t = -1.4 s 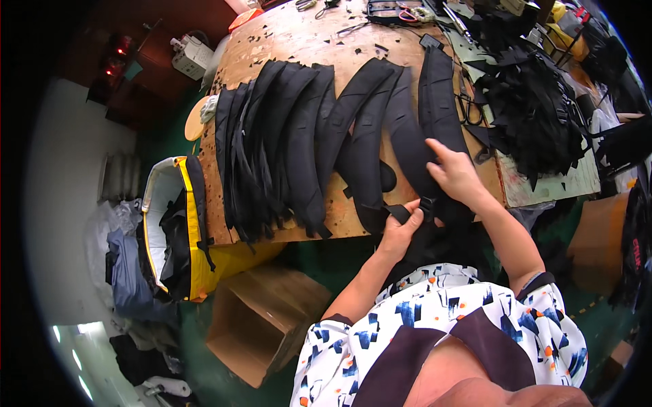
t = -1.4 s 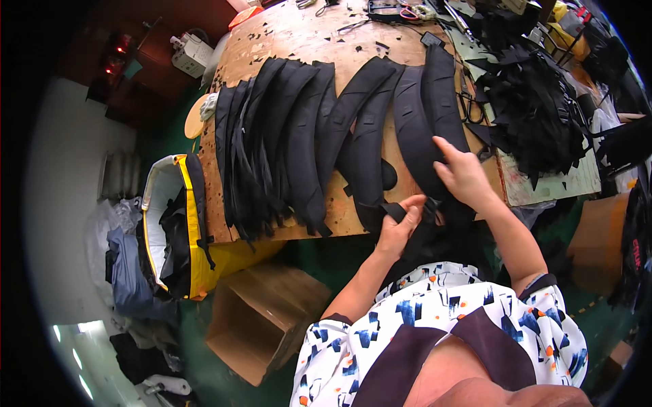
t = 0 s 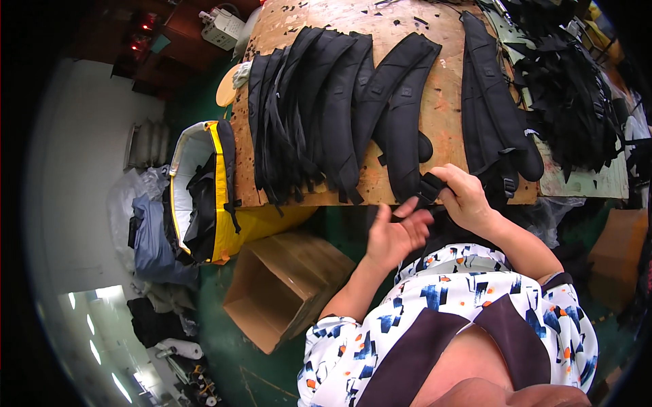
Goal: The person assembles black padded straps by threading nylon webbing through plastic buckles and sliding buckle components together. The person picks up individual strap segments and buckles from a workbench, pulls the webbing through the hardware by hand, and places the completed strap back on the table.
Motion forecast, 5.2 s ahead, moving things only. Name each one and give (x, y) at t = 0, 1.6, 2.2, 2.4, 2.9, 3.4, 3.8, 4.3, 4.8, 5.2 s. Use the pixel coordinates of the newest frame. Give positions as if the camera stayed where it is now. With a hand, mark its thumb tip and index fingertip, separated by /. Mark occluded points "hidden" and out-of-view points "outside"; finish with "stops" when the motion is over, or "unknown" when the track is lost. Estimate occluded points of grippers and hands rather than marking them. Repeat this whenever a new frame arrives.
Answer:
black plastic buckle with webbing: (429, 189) (358, 164) (426, 199) (397, 203) (422, 217) (386, 220) (402, 218) (411, 210) (418, 190) (424, 192)
left hand: (384, 204)/(417, 208) (347, 176)/(346, 148) (422, 197)/(421, 157) (395, 195)/(394, 163) (431, 231)/(420, 205) (383, 221)/(390, 216) (400, 219)/(404, 213) (406, 208)/(407, 195) (415, 188)/(417, 177) (422, 191)/(422, 181)
right hand: (444, 186)/(433, 170) (458, 205)/(447, 181) (434, 202)/(436, 192) (457, 186)/(458, 186) (417, 212)/(425, 205) (420, 206)/(422, 208) (414, 194)/(417, 198) (418, 197)/(421, 202) (423, 207)/(425, 204) (434, 185)/(430, 199)

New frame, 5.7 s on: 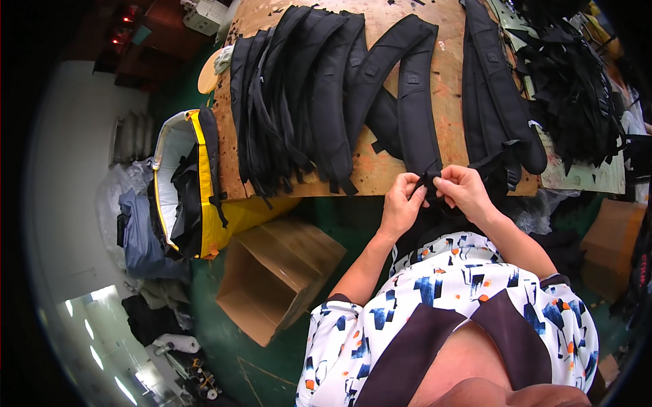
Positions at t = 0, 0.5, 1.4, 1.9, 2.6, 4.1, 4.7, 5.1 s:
black padded shoulder strap: (415, 106) (418, 106) (420, 105) (420, 101) (460, 93) (454, 94) stops
black padded shoulder strap: (367, 82) (367, 82) (367, 82) (367, 82) (374, 70) (428, 72) (410, 98) (410, 98)
black plastic buckle with webbing: (426, 183) (428, 182) (428, 181) (424, 169) (466, 177) stops
black plastic buckle with webbing: hidden hidden hidden hidden hidden hidden (592, 100) (443, 174)
left hand: (424, 184)/(419, 177) (429, 189)/(428, 176) (424, 184)/(430, 180) (415, 171)/(420, 165) (366, 102)/(351, 83) (442, 104)/(438, 82) (485, 136)/(484, 107) (452, 188)/(442, 135)
right hand: (435, 177)/(438, 182) (439, 184)/(441, 181) (441, 184)/(442, 179) (447, 158)/(450, 148) (481, 145)/(491, 128) (600, 99)/(605, 90) (589, 102)/(592, 86) (446, 153)/(457, 146)

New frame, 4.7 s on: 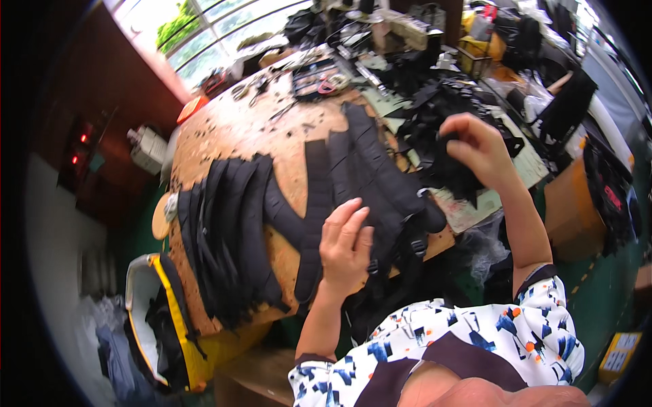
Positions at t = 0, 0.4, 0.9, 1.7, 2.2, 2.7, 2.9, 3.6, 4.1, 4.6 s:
black padded shoulder strap: (317, 214) (317, 214) (317, 214) (317, 214) (317, 214) (317, 214) (319, 217) (334, 216) (346, 217) (368, 189)
black plastic buckle with webbing: (448, 142) (353, 269) (318, 273) (327, 284) (313, 291) (298, 316) (315, 312) (349, 293) (372, 274) (376, 272)
left hand: (373, 226)/(362, 206) (364, 276)/(343, 240) (316, 275)/(321, 270) (312, 279)/(320, 270) (295, 293)/(307, 284) (294, 314)/(298, 307) (317, 311)/(317, 304) (349, 293)/(353, 288) (374, 275)/(377, 272) (376, 274)/(380, 270)
right hand: (447, 146)/(444, 131) (348, 253)/(354, 244) (323, 267)/(327, 265) (334, 275)/(328, 267) (354, 288)/(354, 283) (333, 293)/(325, 282) (327, 265)/(311, 259) (368, 228)/(365, 223) (389, 273)/(398, 267) (383, 267)/(393, 264)

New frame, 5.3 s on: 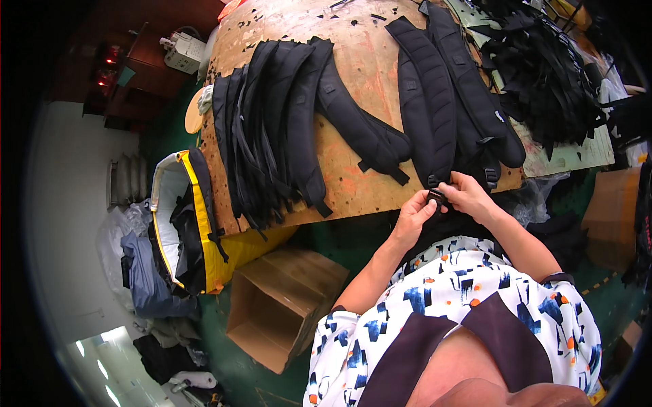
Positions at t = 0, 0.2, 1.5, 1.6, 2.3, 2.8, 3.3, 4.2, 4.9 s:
black padded shoulder strap: (440, 102) (439, 101) (424, 107) stops
black plastic buckle with webbing: (435, 196) (434, 194) (428, 176) (426, 178) (433, 193) (437, 190) (438, 177) (444, 181) (443, 182)
left hand: (435, 199)/(441, 196) (434, 197)/(441, 193) (431, 178)/(436, 177) (429, 179)/(432, 174) (435, 196)/(439, 187) (435, 194)/(438, 178) (436, 178)/(436, 164) (446, 189)/(444, 177) (446, 190)/(441, 176)
right hand: (439, 184)/(444, 189) (446, 172)/(443, 188) (446, 182)/(452, 190) (449, 175)/(456, 181) (443, 171)/(447, 181) (444, 180)/(445, 188) (446, 193)/(446, 188) (453, 173)/(456, 177) (455, 182)/(458, 183)

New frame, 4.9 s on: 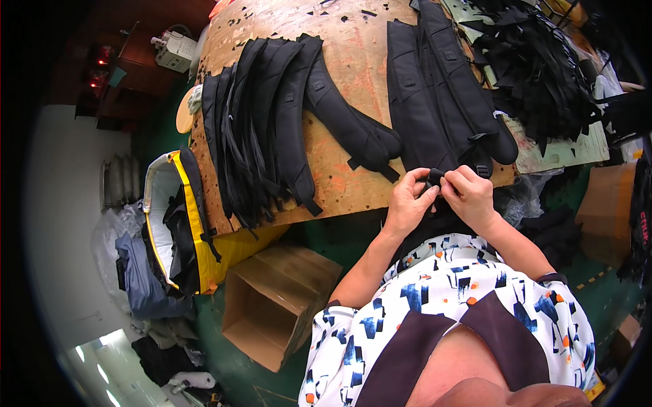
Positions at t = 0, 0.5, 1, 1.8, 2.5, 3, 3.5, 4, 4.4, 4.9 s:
black padded shoulder strap: (414, 106) (414, 102) (414, 91) (417, 85) stops
black padded shoulder strap: (382, 135) (382, 135) (382, 135) (357, 125) (363, 100) (352, 103) stops
black plastic buckle with webbing: (435, 177) (433, 174) (438, 150) hidden hidden (439, 152) stops
black plastic buckle with webbing: hidden hidden hidden hidden hidden hidden hidden (537, 33) (398, 127) (426, 199)
left hand: (437, 185)/(432, 171) (427, 177)/(431, 171) (436, 152)/(436, 146) (335, 135)/(315, 133) (334, 137)/(319, 127) (382, 170)/(380, 162) (381, 171)/(377, 160) (404, 155)/(404, 142) (406, 120)/(421, 104) (438, 220)/(445, 214)
right hand: (447, 177)/(449, 178) (443, 178)/(444, 175) (460, 174)/(465, 177) (374, 129)/(376, 118) (410, 149)/(412, 128) (391, 168)/(387, 159) (544, 61)/(554, 56) (537, 29)/(538, 25) (461, 184)/(455, 175) (430, 177)/(409, 169)

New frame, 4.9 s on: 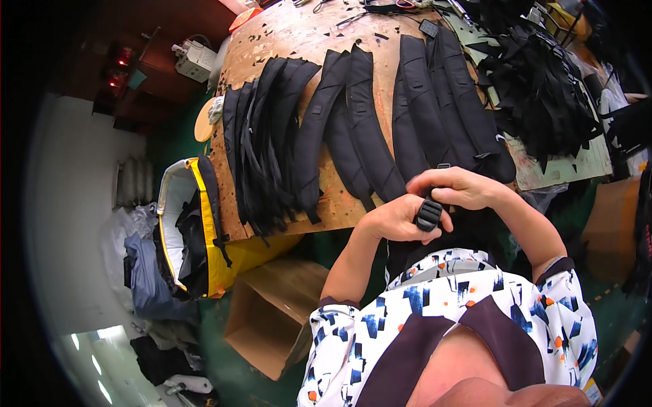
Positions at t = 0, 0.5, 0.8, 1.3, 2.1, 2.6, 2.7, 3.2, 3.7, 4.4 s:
black plastic buckle with webbing: (429, 215) (415, 191) (403, 197) (334, 229) (375, 223) (387, 209) (387, 208) (390, 209) (389, 201) (396, 194)
left hand: (440, 234)/(447, 229) (430, 199)/(420, 166) (418, 201)/(409, 179) (306, 237)/(327, 209) (373, 224)/(370, 205) (388, 212)/(382, 194) (388, 211)/(383, 199) (390, 211)/(388, 203) (392, 203)/(392, 190) (400, 192)/(397, 182)
right hand: (433, 194)/(414, 188) (423, 173)/(427, 186) (435, 176)/(439, 189) (410, 243)/(406, 238) (396, 193)/(400, 197) (395, 190)/(400, 196) (395, 193)/(400, 198) (399, 189)/(404, 196) (402, 200)/(405, 188) (408, 185)/(409, 198)

